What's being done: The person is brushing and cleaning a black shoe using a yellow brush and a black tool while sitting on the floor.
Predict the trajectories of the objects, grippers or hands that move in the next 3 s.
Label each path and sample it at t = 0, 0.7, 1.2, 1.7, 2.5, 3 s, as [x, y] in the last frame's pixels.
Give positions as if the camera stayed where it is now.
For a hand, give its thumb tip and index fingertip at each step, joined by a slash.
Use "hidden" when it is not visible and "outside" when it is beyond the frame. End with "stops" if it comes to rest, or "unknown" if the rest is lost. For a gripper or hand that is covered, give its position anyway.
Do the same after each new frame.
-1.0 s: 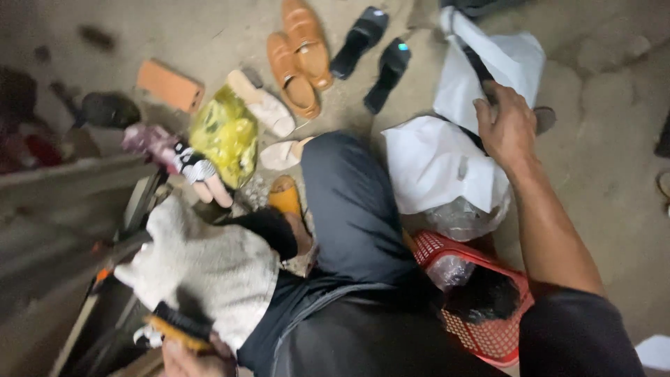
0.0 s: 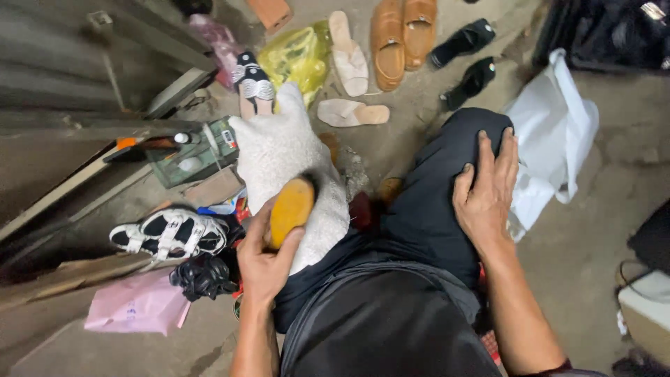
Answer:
yellow shoe brush: [291, 210] [274, 206] [262, 211] [292, 171] [289, 149] [294, 145]
beige slipper: [352, 113] [352, 113] [345, 113] [396, 65] [380, 165] [382, 164]
left hand: [299, 227]/[272, 197] [279, 222]/[260, 197] [271, 223]/[247, 203] [291, 200]/[278, 169] [328, 166]/[310, 162] [337, 171]/[322, 172]
right hand: [472, 166]/[482, 134] [370, 128]/[383, 116] [380, 124]/[373, 107] [425, 113]/[441, 78] [397, 201]/[407, 169] [412, 185]/[405, 166]

